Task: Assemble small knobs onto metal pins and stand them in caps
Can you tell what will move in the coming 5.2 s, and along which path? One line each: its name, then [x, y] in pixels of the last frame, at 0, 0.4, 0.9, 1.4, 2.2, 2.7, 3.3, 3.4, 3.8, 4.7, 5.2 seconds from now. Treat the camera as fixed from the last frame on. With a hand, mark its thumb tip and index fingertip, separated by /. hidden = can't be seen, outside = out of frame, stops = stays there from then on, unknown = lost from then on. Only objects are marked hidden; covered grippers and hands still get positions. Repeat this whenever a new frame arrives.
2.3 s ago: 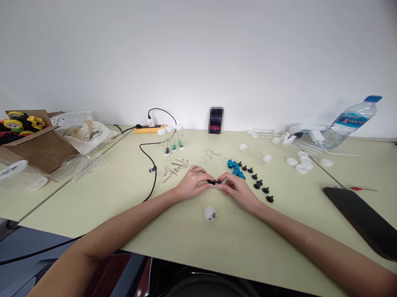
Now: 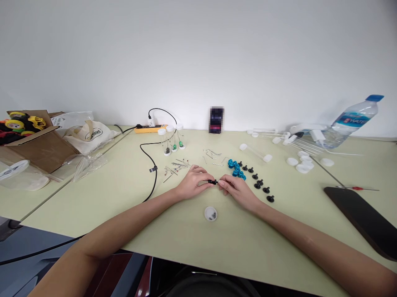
right hand: [221, 181]/[220, 189] [224, 178]/[220, 185] [221, 182]/[218, 180] [220, 183]/[216, 183] [223, 179]/[221, 190] [220, 184]/[218, 184] [220, 184]/[218, 185] [220, 184]/[218, 185] [223, 179]/[220, 189] [220, 185]/[217, 185] [221, 182]/[219, 190]

